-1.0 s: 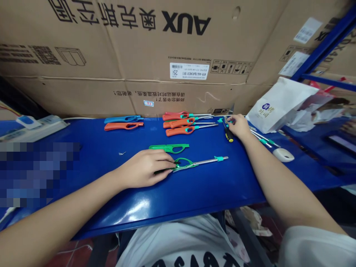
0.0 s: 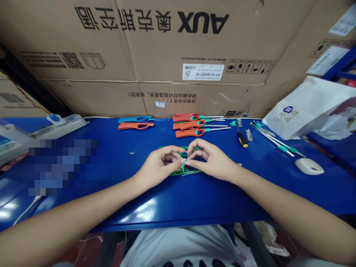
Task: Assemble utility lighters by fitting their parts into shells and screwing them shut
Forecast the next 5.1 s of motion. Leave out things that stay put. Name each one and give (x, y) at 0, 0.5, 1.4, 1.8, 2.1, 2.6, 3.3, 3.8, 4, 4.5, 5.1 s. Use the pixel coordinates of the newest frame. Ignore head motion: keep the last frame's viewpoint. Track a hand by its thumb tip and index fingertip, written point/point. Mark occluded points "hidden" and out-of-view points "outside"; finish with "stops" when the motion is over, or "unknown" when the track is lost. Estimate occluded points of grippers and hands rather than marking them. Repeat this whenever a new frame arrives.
small teal trigger piece: (184, 162) (185, 158) (188, 167) (188, 167) (188, 167) (187, 167) (186, 168) (186, 167) (186, 168) (186, 170) (187, 172)
left hand: (187, 163)/(186, 154) (186, 157)/(181, 160) (180, 167)/(184, 167) (179, 168)/(184, 167) (178, 168)/(184, 168) (178, 168)/(184, 167) (177, 168)/(183, 167) (177, 167)/(183, 167) (177, 169)/(184, 165) (178, 173)/(187, 166) (184, 170)/(191, 168)
right hand: (186, 164)/(190, 155) (188, 162)/(191, 163) (197, 167)/(198, 172) (195, 169)/(196, 173) (193, 169)/(197, 174) (193, 170)/(198, 174) (192, 170)/(196, 173) (192, 170)/(195, 173) (195, 171)/(197, 174) (195, 173)/(196, 177) (195, 172)/(195, 169)

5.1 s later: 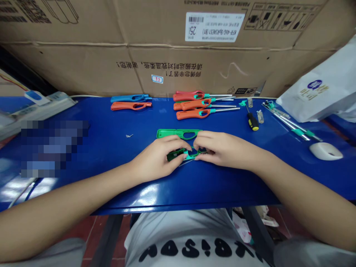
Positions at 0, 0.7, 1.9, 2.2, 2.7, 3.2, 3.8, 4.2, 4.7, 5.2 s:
small clear fuel tank: (260, 116) (260, 116) (260, 116) (260, 116) (260, 116) (261, 115) (257, 100) (195, 140) (181, 141) (176, 139)
left hand: (186, 155)/(193, 152) (186, 157)/(192, 154) (186, 153)/(187, 145) (183, 151)/(185, 148) (180, 157)/(181, 159) (180, 156)/(184, 156) (183, 155)/(186, 150) (189, 156)/(193, 138) (181, 146)/(188, 128) (175, 141)/(181, 145)
right hand: (198, 157)/(198, 153) (198, 159)/(196, 158) (193, 155)/(189, 147) (198, 154)/(194, 151) (196, 158)/(194, 160) (256, 116)/(261, 110) (255, 107)/(256, 106) (189, 146)/(190, 143) (192, 153)/(190, 144) (192, 156)/(192, 156)

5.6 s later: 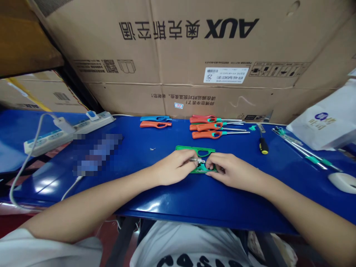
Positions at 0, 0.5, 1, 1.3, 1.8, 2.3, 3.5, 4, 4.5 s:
left hand: (196, 162)/(195, 168) (198, 156)/(196, 164) (198, 156)/(196, 163) (197, 155)/(195, 162) (202, 157)/(194, 164) (198, 156)/(193, 165) (200, 159)/(195, 166) stops
right hand: (209, 173)/(210, 172) (212, 172)/(210, 173) (209, 174)/(203, 171) (206, 170)/(200, 164) (203, 167)/(205, 164) (201, 165)/(203, 166) stops

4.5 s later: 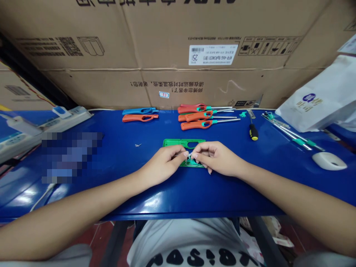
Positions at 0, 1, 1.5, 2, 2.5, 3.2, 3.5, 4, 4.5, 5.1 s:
left hand: (189, 153)/(185, 162) (190, 151)/(188, 153) (188, 161)/(187, 159) (186, 162)/(184, 159) (180, 164)/(183, 161) (179, 164)/(181, 161) (179, 163)/(185, 159) (181, 163)/(184, 161) (180, 161)/(182, 159) (179, 152)/(183, 149)
right hand: (188, 159)/(194, 160) (197, 151)/(193, 151) (206, 163)/(198, 155) (207, 162)/(199, 155) (203, 161)/(198, 154) (202, 160)/(194, 154) (201, 160)/(195, 154) (200, 171)/(189, 158) (197, 179)/(186, 156) (206, 145)/(200, 145)

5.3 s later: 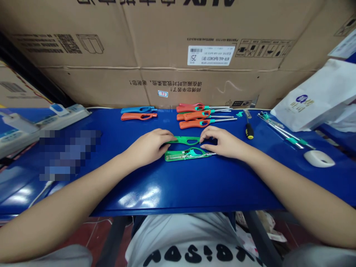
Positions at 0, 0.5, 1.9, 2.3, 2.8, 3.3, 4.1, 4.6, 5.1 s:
green shell cover half: (182, 140) (181, 141) (182, 142) (182, 143) (182, 142) (185, 149) stops
left hand: (169, 144)/(179, 141) (169, 141)/(175, 141) (179, 143)/(179, 143) (180, 144)/(179, 144) (179, 143)/(179, 143) (183, 148)/(183, 146) (176, 160)/(179, 154) (177, 161)/(178, 154) (181, 158)/(179, 155)
right hand: (201, 146)/(200, 143) (202, 157)/(201, 159) (197, 156)/(199, 158) (195, 157)/(200, 157) (195, 149)/(198, 152) (198, 155)/(192, 143) (194, 161)/(190, 150) (194, 159)/(189, 150) (195, 156)/(192, 154)

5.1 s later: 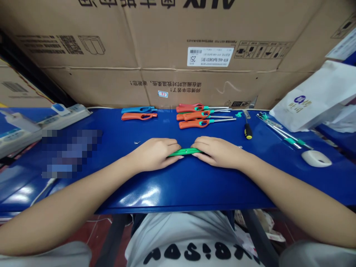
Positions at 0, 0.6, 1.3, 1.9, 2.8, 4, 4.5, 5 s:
green lighter body with metal tube: (187, 153) (190, 146) (191, 146) (189, 148) (189, 153) (184, 135) (186, 139) (186, 141)
green shell cover half: (184, 151) (186, 145) (186, 146) (183, 147) (183, 151) (177, 134) (179, 138) (179, 140)
left hand: (181, 157)/(178, 154) (178, 149)/(175, 149) (180, 152)/(174, 150) (185, 154)/(179, 152) (184, 159)/(186, 151) (173, 137)/(170, 141) (175, 141)/(177, 141) (175, 145)/(178, 141)
right hand: (194, 155)/(192, 153) (200, 149)/(202, 150) (202, 147)/(204, 146) (201, 150)/(199, 147) (197, 150)/(197, 154) (217, 135)/(217, 136) (210, 139)/(208, 136) (214, 142)/(211, 136)

